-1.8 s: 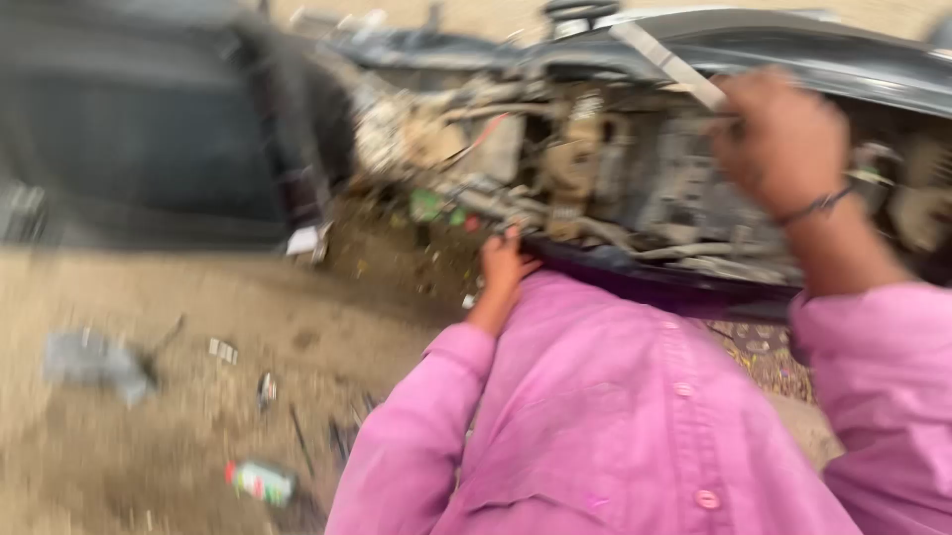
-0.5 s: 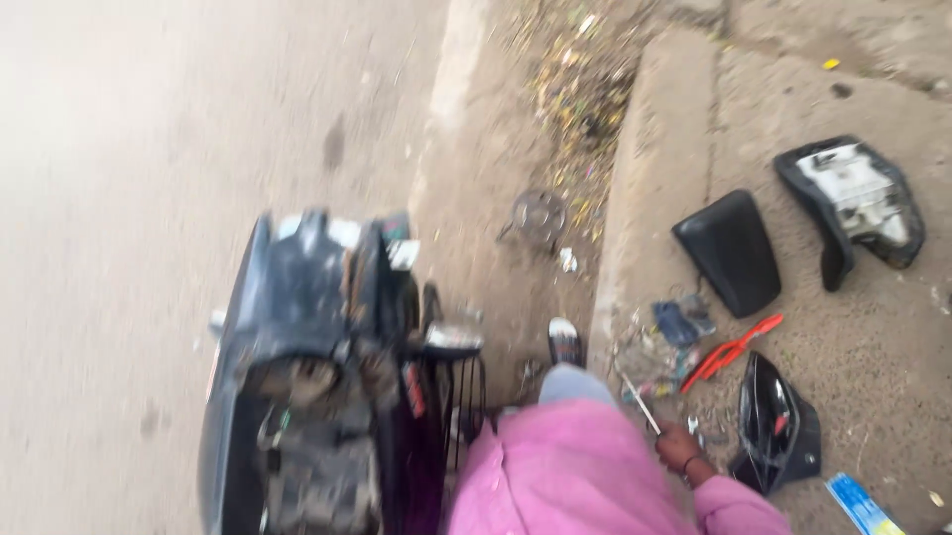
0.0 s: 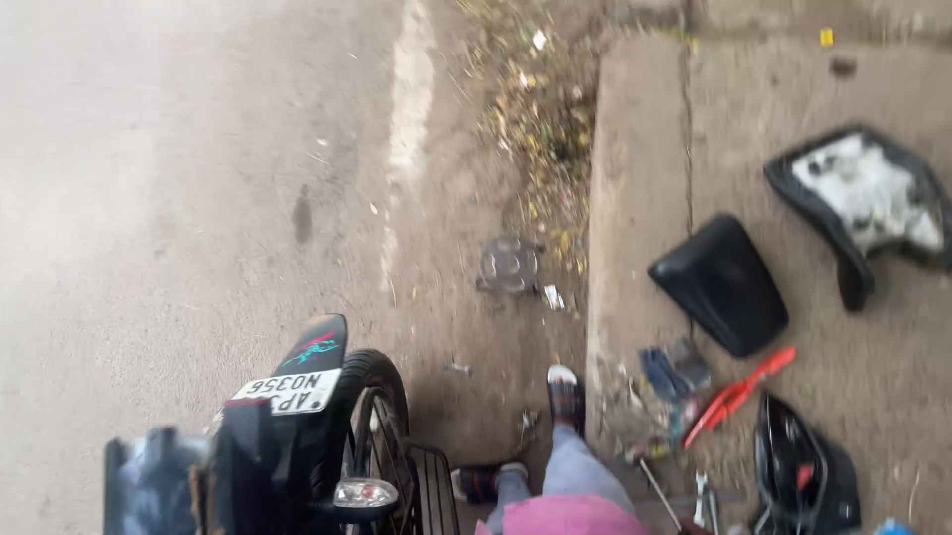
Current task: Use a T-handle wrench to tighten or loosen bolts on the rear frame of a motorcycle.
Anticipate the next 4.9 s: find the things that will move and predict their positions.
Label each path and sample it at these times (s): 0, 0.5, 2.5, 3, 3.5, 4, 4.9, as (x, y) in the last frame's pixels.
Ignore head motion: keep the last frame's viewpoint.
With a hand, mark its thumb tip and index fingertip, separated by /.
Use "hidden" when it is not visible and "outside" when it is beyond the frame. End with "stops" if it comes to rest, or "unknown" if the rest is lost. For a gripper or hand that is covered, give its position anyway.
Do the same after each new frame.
green-handled screwdriver: (665, 502) (662, 478) (698, 469) (662, 503) hidden hidden hidden
metal bolt: hidden hidden hidden hidden (460, 503) outside hidden
right hand: (668, 465)/(660, 449) (647, 518)/(644, 500) (706, 471)/(716, 483) (506, 526)/(505, 524) (466, 513)/(458, 501) outside outside

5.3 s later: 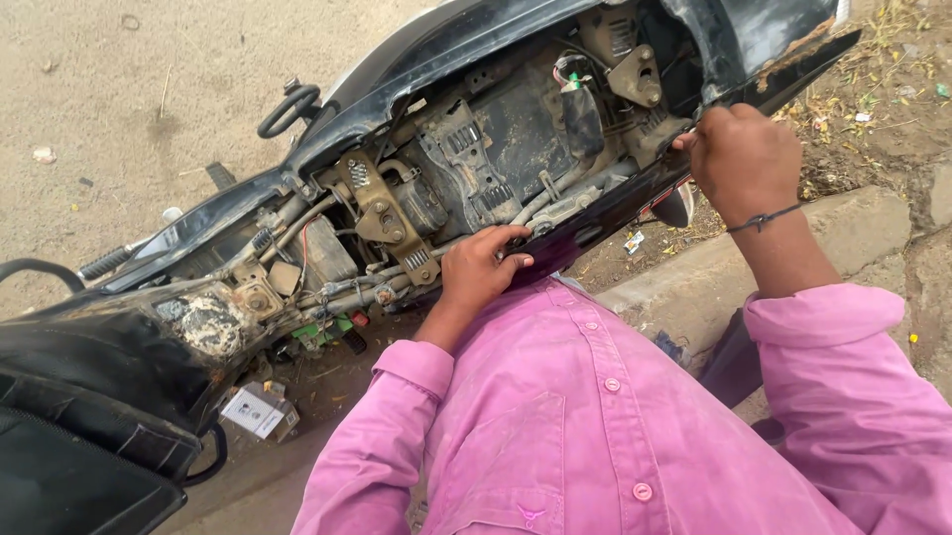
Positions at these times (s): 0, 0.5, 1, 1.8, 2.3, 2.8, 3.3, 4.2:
metal bolt: hidden hidden hidden hidden (694, 144) (675, 150) stops
left hand: (534, 262)/(525, 232) (536, 263)/(527, 237) (535, 262)/(527, 235) (537, 244)/(524, 241) stops
right hand: (679, 135)/(711, 145) (695, 133)/(733, 142) (693, 125)/(732, 137) (682, 142)/(716, 142) (703, 143)/(705, 139) (665, 153)/(682, 158) (683, 163)/(692, 163) (675, 161)/(698, 150)

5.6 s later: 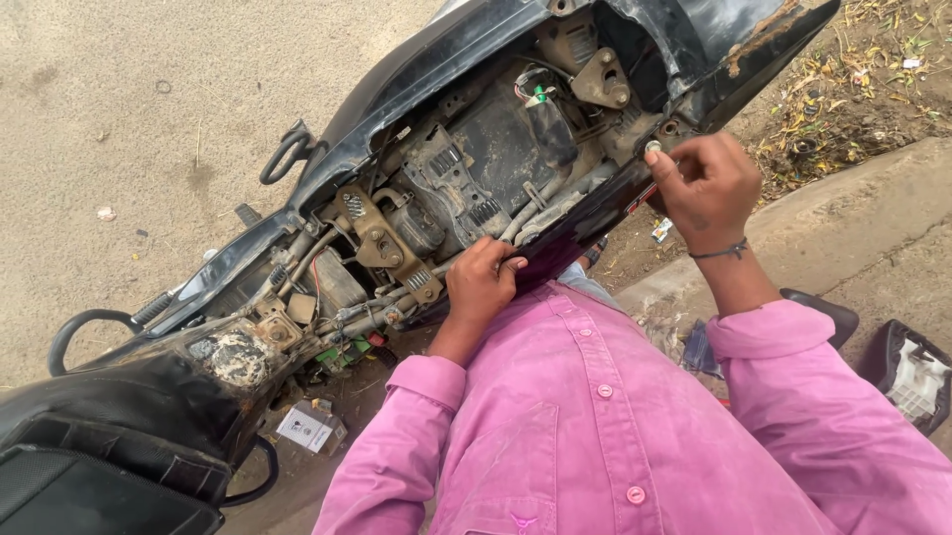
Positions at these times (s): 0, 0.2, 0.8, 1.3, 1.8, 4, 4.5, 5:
steel T-handle socket wrench: hidden hidden hidden hidden hidden (589, 405) (570, 409) (599, 450)
right hand: (651, 155)/(672, 158) (654, 152)/(666, 146) (648, 150)/(671, 135) (657, 152)/(672, 125) (650, 156)/(664, 159) (581, 388)/(577, 387) (565, 396)/(560, 393) (588, 431)/(572, 432)

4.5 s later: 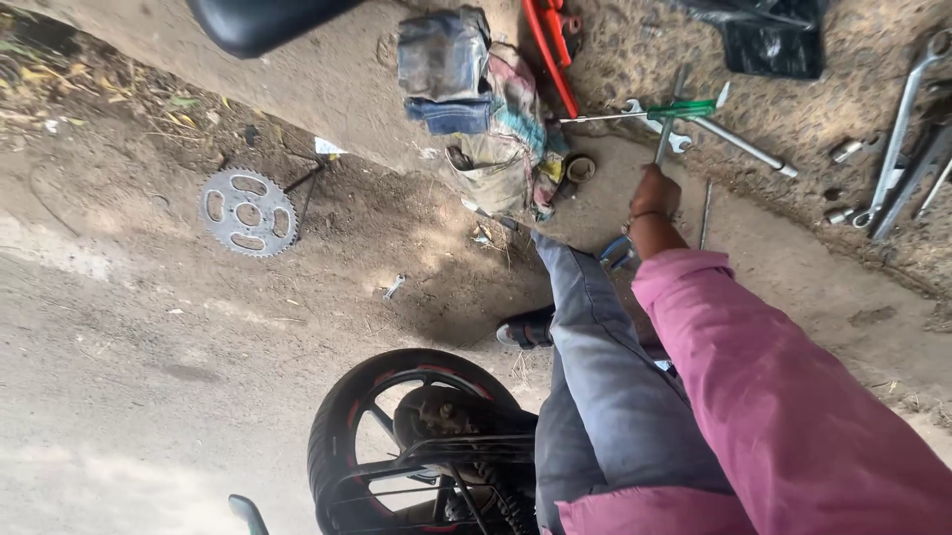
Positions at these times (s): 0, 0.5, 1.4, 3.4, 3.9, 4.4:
steel T-handle socket wrench: (666, 131) (727, 201) outside hidden hidden outside
right hand: (643, 173)/(641, 174) (688, 277)/(697, 297) outside unknown

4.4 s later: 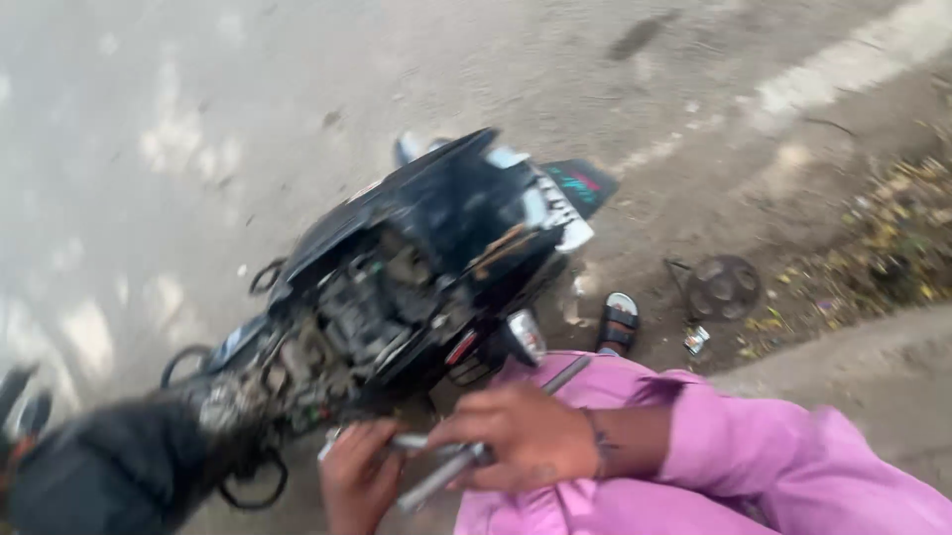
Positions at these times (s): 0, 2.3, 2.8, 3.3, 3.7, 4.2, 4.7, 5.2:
steel T-handle socket wrench: (454, 458) (268, 405) (325, 255) (291, 357) (284, 434) (349, 360) (313, 275) (285, 302)
left hand: (400, 451)/(395, 427) (114, 396)/(191, 401) (299, 189)/(320, 210) (392, 201)/(421, 231) (365, 345)/(377, 331) (358, 357)/(363, 346) (292, 333)/(328, 319) (263, 347)/(326, 334)
right hand: (466, 487)/(448, 464) (382, 429)/(370, 382) outside/(435, 432) (136, 430)/(110, 417) (141, 399)/(99, 363) (355, 469)/(328, 421) (425, 513)/(438, 486) outside/(70, 531)

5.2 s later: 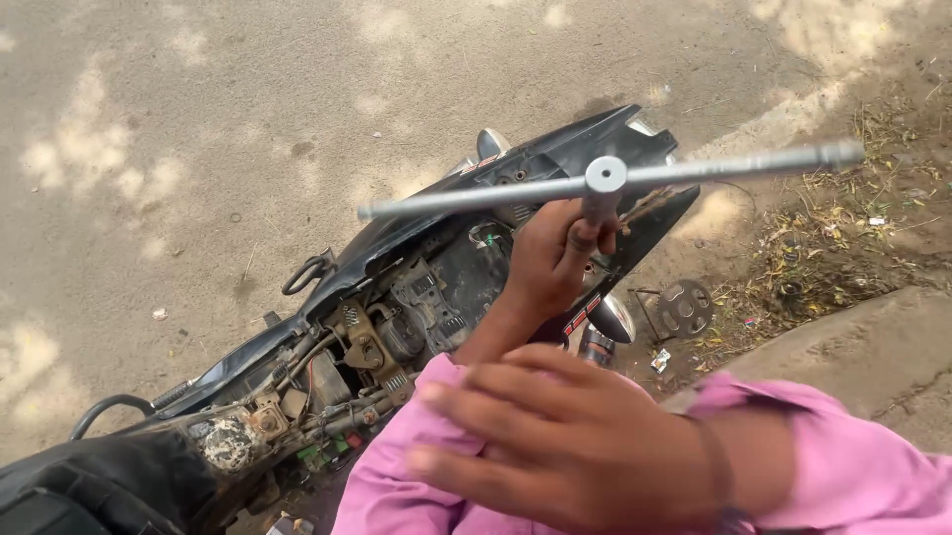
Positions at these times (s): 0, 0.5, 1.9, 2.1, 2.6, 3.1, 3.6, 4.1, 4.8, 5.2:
steel T-handle socket wrench: (604, 178) (565, 160) (586, 209) (592, 239) (557, 200) (582, 198) (529, 225) (560, 249) (554, 257) (509, 206)
left hand: (595, 218)/(609, 228) (567, 221)/(586, 218) (600, 238)/(591, 239) (619, 246)/(602, 243) (620, 235)/(603, 245) (632, 246)/(623, 234) (580, 247)/(562, 241) (603, 246)/(588, 224) (606, 238)/(599, 178) (568, 233)/(549, 226)
right hand: (504, 444)/(453, 414) (661, 522)/(609, 479) (772, 245)/(848, 165) (749, 429)/(757, 407) (866, 341)/(938, 259) outside/(801, 505) (729, 473)/(692, 438) (768, 460)/(749, 356) (644, 284)/(570, 253) (598, 249)/(594, 172)

